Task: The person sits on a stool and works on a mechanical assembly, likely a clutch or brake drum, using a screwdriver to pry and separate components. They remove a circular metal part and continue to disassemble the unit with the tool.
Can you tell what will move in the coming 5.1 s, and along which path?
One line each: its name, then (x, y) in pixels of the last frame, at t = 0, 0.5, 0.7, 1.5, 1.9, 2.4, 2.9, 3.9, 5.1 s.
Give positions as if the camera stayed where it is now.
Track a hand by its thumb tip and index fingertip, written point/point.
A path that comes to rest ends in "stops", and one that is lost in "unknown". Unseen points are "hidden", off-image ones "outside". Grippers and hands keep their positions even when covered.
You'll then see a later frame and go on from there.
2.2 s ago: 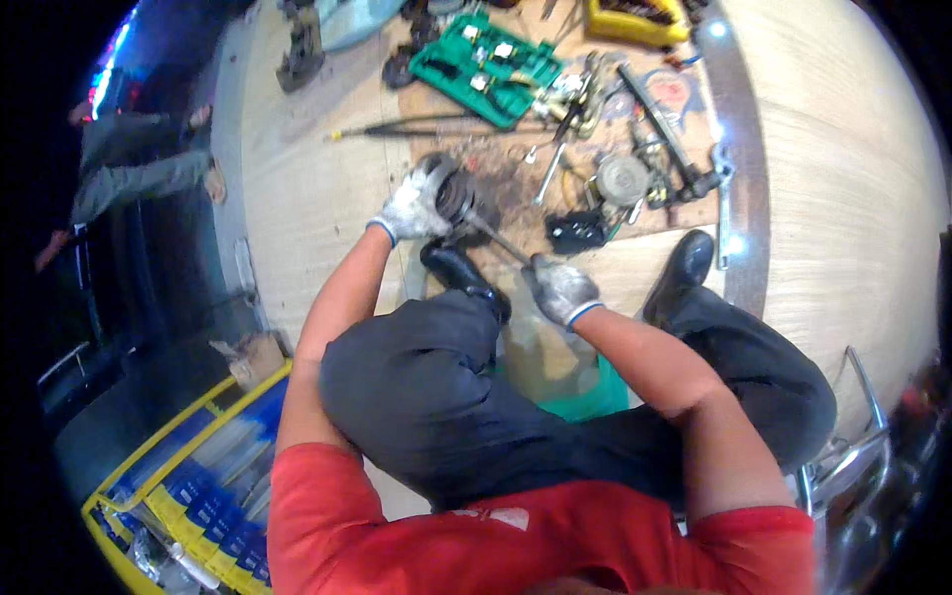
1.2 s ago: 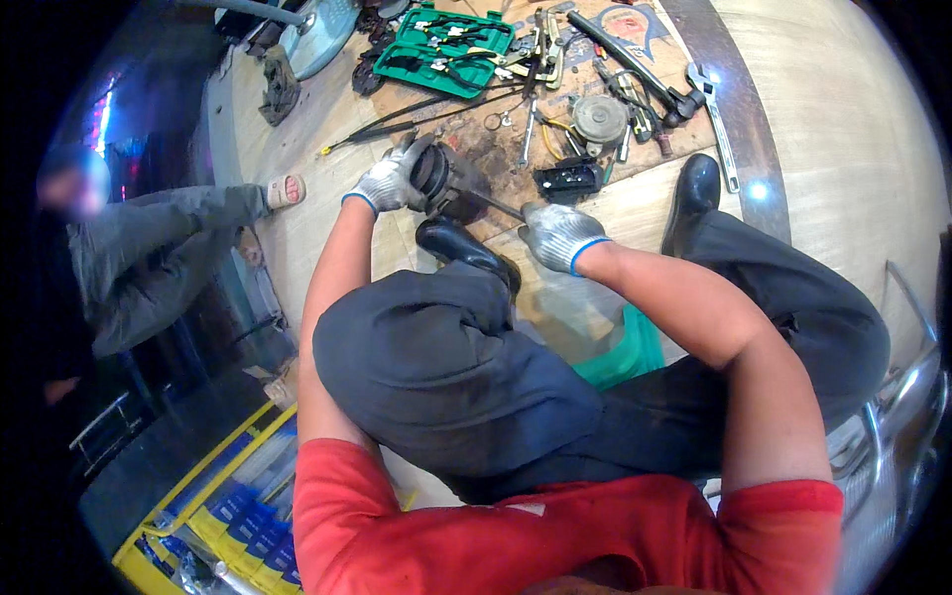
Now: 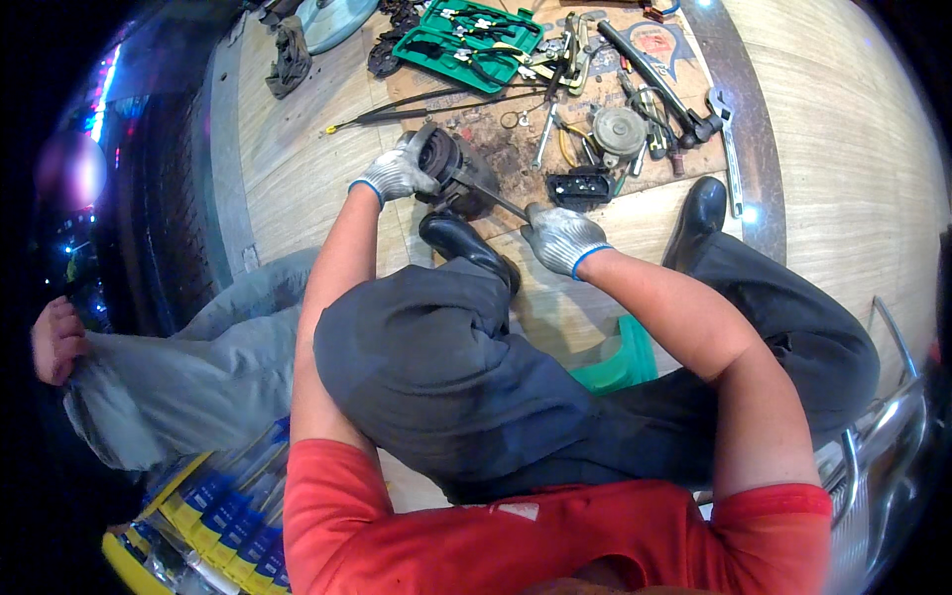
long flat screwdriver: (503, 202) (499, 202) (506, 210) (495, 201) (504, 200) (499, 208) (500, 216) (500, 209) (512, 230)
left hand: (434, 187)/(431, 123) (444, 187)/(431, 123) (451, 190)/(438, 130) (453, 186)/(426, 119) (420, 137)/(391, 114) (444, 123)/(427, 120) (433, 129)/(414, 126) (440, 138)/(431, 119) (447, 148)/(430, 133)
right hand: (527, 230)/(539, 224) (527, 230)/(541, 228) (531, 240)/(546, 239) (526, 226)/(531, 227) (525, 227)/(533, 224) (524, 238)/(537, 234) (526, 245)/(540, 240) (523, 239)/(535, 235) (550, 261)/(552, 261)

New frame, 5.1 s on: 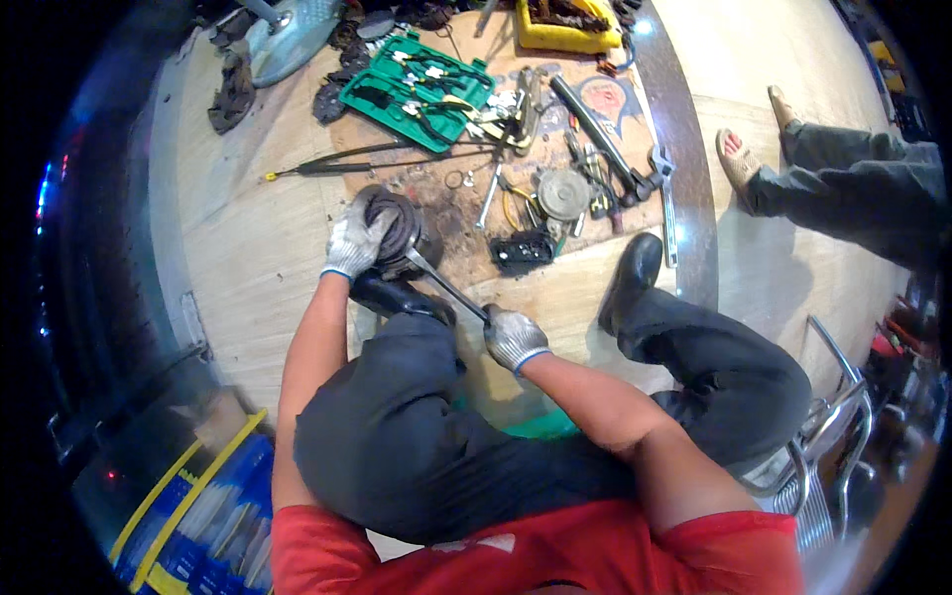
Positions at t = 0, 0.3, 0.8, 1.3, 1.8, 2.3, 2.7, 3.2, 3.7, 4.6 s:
long flat screwdriver: (455, 292) (449, 284) (448, 274) (444, 286) (452, 271) (617, 86) (548, 99) (490, 279) (467, 297) (451, 303)
dark metal compressor with clutch pulley: (399, 235) (394, 227) (402, 225) (392, 234) (395, 224) (398, 229) (394, 229) (410, 224) (385, 216) (390, 235)
left hand: (391, 210)/(373, 191) (389, 205)/(371, 186) (384, 189)/(351, 172) (380, 184)/(366, 172) (378, 189)/(368, 175) (385, 198)/(375, 180) (380, 205)/(383, 191) (392, 179)/(377, 161) (378, 193)/(371, 171) (387, 221)/(390, 176)
right hand: (494, 322)/(494, 321) (489, 315)/(489, 315) (486, 306)/(484, 303) (487, 309)/(487, 309) (483, 310)/(489, 302) (590, 134)/(594, 138) (541, 143)/(548, 134) (483, 322)/(489, 334) (464, 339)/(470, 337) (462, 340)/(467, 329)

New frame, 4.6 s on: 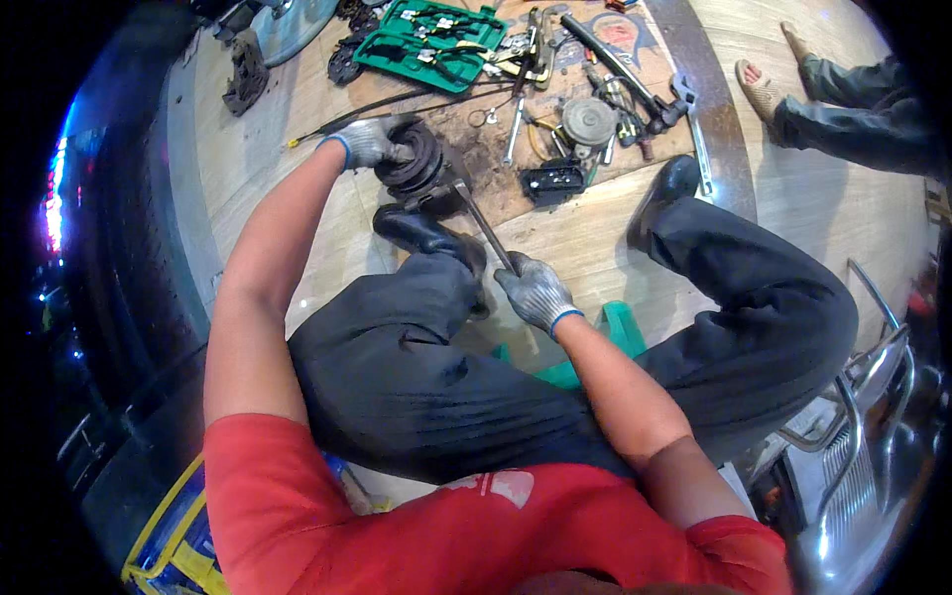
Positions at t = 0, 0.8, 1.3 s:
left hand: (417, 154)/(418, 116) (416, 189)/(426, 109) (409, 195)/(437, 112)
right hand: (501, 269)/(506, 262) (494, 257)/(501, 243) (498, 254)/(504, 241)

